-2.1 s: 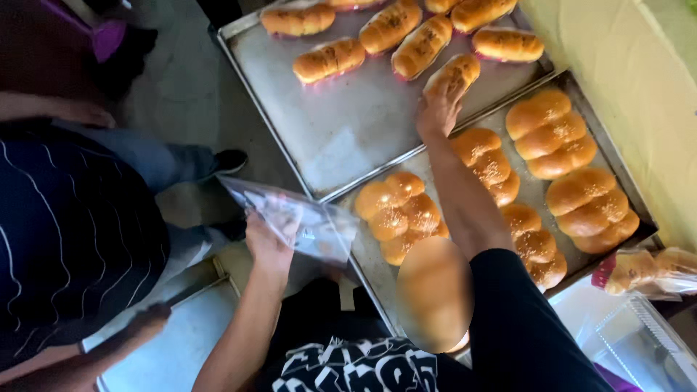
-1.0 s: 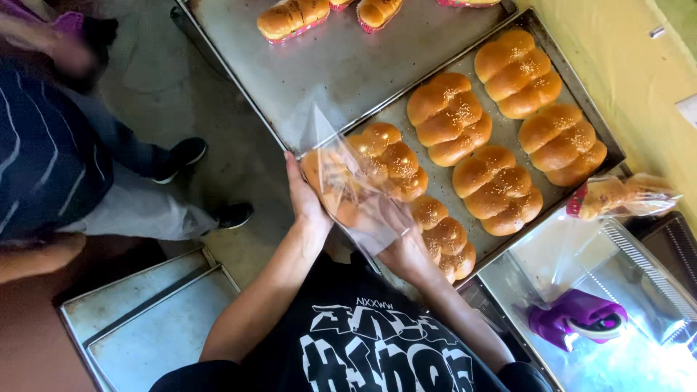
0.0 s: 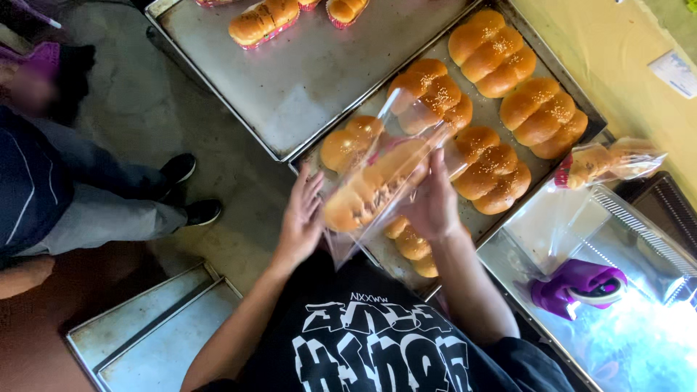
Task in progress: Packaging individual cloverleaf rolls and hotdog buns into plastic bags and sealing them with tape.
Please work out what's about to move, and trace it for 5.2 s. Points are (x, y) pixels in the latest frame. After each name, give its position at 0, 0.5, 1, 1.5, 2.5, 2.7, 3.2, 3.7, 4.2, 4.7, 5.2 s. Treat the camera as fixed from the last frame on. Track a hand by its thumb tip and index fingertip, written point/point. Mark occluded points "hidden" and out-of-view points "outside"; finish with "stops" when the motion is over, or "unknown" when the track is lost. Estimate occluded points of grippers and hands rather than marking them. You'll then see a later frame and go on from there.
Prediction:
hotdog bun in pink paper liner: (376, 185) (363, 200) (365, 213) (368, 227) (379, 226) (375, 229) (396, 233) (404, 232) (401, 232) (409, 225) (457, 252)
clear plastic bag: (379, 183) (364, 208) (370, 211) (369, 229) (378, 226) (374, 229) (395, 238) (401, 238) (399, 238) (403, 232) (466, 253)
left hand: (335, 215)/(305, 168) (369, 182)/(368, 165) (365, 190)/(362, 194) (371, 199)/(366, 185) (376, 197)/(375, 208) (377, 194)/(374, 208) (376, 193)/(374, 179) (361, 182)/(369, 196) (360, 174)/(366, 188) (365, 174)/(377, 189) (380, 220)/(384, 261)
right hand: (435, 148)/(394, 141) (385, 173)/(373, 172) (407, 182)/(389, 183) (380, 199)/(373, 206) (396, 194)/(382, 184) (413, 208)/(379, 190) (398, 213)/(388, 203) (580, 291)/(583, 286) (587, 307)/(580, 311) (556, 319)/(553, 324) (449, 282)/(445, 288)

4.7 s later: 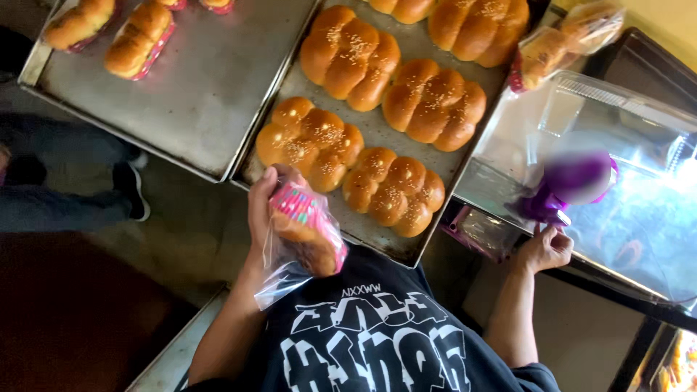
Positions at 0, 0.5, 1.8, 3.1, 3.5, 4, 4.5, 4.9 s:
hotdog bun in pink paper liner: (306, 229) (286, 296) (443, 142) (549, 19) stops
clear plastic bag: (300, 240) (293, 295) (443, 142) (550, 16) stops
clear plastic bag: hidden hidden hidden hidden (328, 205) (282, 184) (275, 199) (274, 217)
left hand: (276, 175)/(297, 184) (268, 239)/(302, 271) (304, 174)/(314, 166) (311, 212)/(307, 189) (336, 245)/(315, 192) (275, 213)/(246, 202) (239, 212)/(233, 206) (220, 225)/(212, 204)
right hand: (553, 225)/(551, 231) (393, 256)/(394, 262) (470, 160)/(460, 152) (518, 173)/(510, 171) (363, 205)/(358, 187) (313, 164)/(310, 159) (336, 161)/(330, 175) (330, 242)/(275, 185)

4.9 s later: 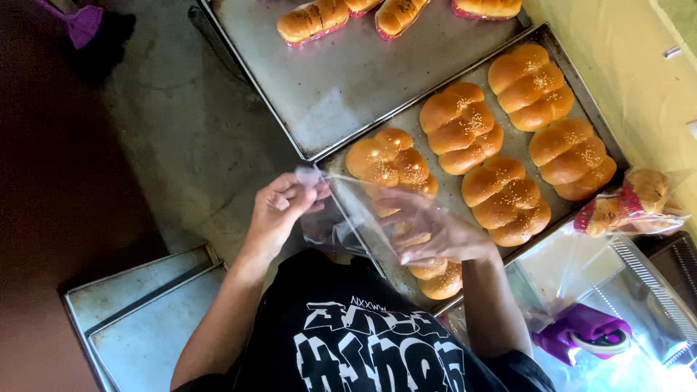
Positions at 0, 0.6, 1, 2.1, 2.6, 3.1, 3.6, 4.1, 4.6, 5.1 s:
hotdog bun in pink paper liner: (313, 20) (313, 20) (313, 20) (393, 118) (391, 203) (356, 197) (344, 191) (405, 210) (413, 220) (411, 226)
clear plastic bag: (365, 216) (348, 171) (240, 199) (271, 156) (327, 170) (355, 191) (349, 196) (408, 205) (406, 226) (407, 228)
left hand: (316, 197)/(316, 176) (264, 168)/(289, 164) (204, 197)/(214, 187) (233, 148)/(247, 148) (271, 137)/(293, 137) (310, 160)/(349, 159) (290, 173)/(335, 159) (387, 248)/(377, 191) (413, 226)/(408, 185) (406, 205)/(405, 208)
right hand: (403, 263)/(384, 192) (359, 235)/(375, 161) (331, 172)/(318, 165) (408, 143)/(415, 114) (406, 237)/(398, 215) (371, 250)/(374, 215) (404, 245)/(409, 228) (479, 203)/(432, 180) (440, 213)/(422, 207) (432, 203)/(432, 196)

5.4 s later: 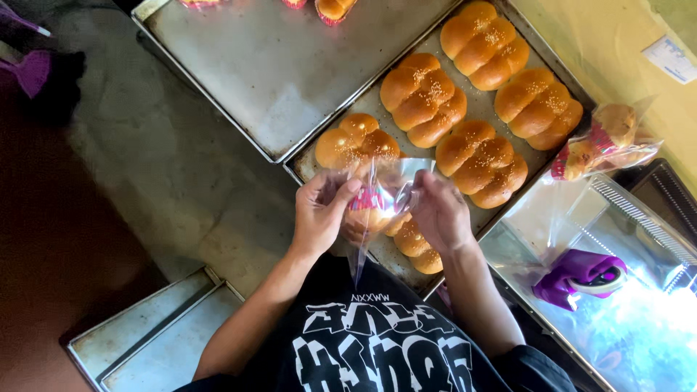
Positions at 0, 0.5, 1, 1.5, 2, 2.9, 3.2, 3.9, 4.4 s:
hotdog bun in pink paper liner: (368, 211) (374, 219) (376, 227) (378, 222) (375, 230) (374, 227) (369, 225) (378, 266) (384, 282)
clear plastic bag: (376, 205) (373, 216) (377, 220) (376, 223) (373, 238) (367, 240) (362, 239) (385, 267) (391, 283)
left hand: (359, 183)/(356, 187) (369, 194)/(364, 189) (368, 188)/(367, 175) (376, 190)/(377, 195) (366, 187)/(374, 171) (369, 173)/(373, 185) (359, 172)/(362, 185) (381, 209)/(381, 241) (394, 234)/(392, 266)
right hand: (427, 174)/(411, 182) (400, 188)/(375, 196) (397, 194)/(387, 214) (399, 183)/(413, 161) (398, 201)/(386, 192) (588, 297)/(571, 299) (587, 302)/(580, 308) (520, 281)/(513, 284) (393, 278)/(391, 283)

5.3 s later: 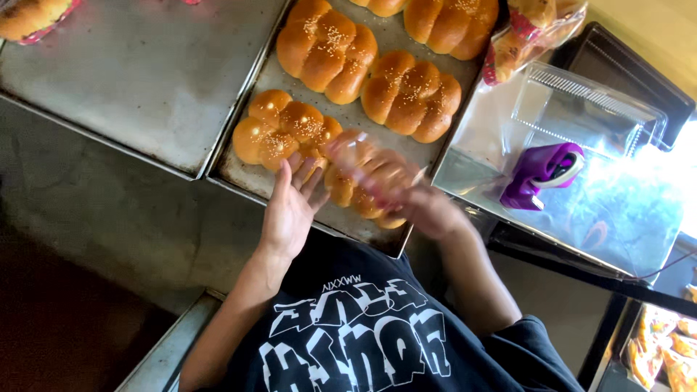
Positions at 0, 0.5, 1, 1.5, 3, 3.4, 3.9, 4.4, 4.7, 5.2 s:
hotdog bun in pink paper liner: (372, 174) (404, 115) (440, 45) outside stops
clear plastic bag: (372, 172) (404, 113) (440, 43) outside stops
clear plastic bag: hidden hidden (460, 169) (348, 214) (287, 205) (268, 200) (194, 190) (137, 208) (68, 218) (17, 212)
hotdog bun in pink paper liner: outside outside outside outside outside outside outside outside outside (190, 50)
hotdog bun in pink paper liner: outside outside outside outside outside outside outside outside outside (142, 58)
left hand: (282, 157)/(302, 152) (278, 190)/(292, 178) (349, 220)/(334, 178) (352, 232)/(339, 227) (252, 214)/(246, 204) (200, 220)/(207, 183) (152, 218)/(155, 211) (118, 202)/(126, 184) (2, 226)/outside outside
right hand: (401, 189)/(393, 162) (447, 200)/(453, 173) (468, 195)/(458, 192) (359, 213)/(358, 203) (339, 223)/(296, 184) (331, 222)/(281, 155) (235, 236)/(204, 145) (180, 244)/(137, 199) (153, 92)/(138, 69) (124, 64)/(137, 36)

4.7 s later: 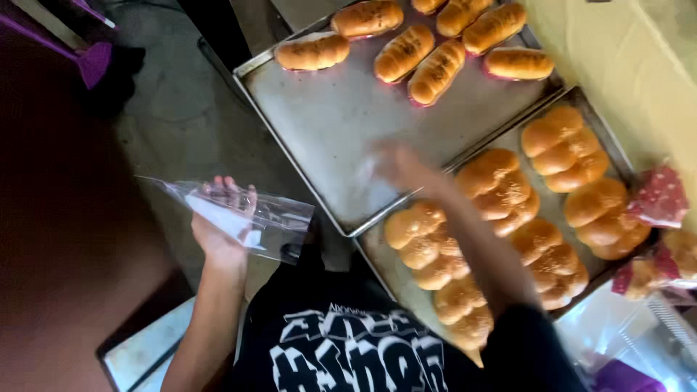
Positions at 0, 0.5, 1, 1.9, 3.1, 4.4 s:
clear plastic bag: (242, 216) (205, 186) (223, 168) (310, 169) (387, 234) (404, 261)
hotdog bun in pink paper liner: (437, 72) (399, 140) (385, 160) (378, 222) (383, 243) (392, 272)
hotdog bun in pink paper liner: (404, 53) (360, 125) (351, 141) stops
hotdog bun in pink paper liner: (311, 51) (311, 51) (298, 112) (295, 126) stops
hotdog bun in pink paper liner: (367, 19) (367, 19) (356, 75) (355, 84) stops
left hand: (198, 198)/(206, 191) (163, 159)/(173, 150) (179, 139)/(188, 133) (274, 141)/(289, 140) (343, 255)/(349, 212) (395, 238)/(387, 250)
right hand: (372, 170)/(368, 146) (346, 124)/(361, 104) (323, 107)/(335, 85) (386, 266)/(406, 214) (436, 288)/(414, 251) (451, 244)/(439, 243)

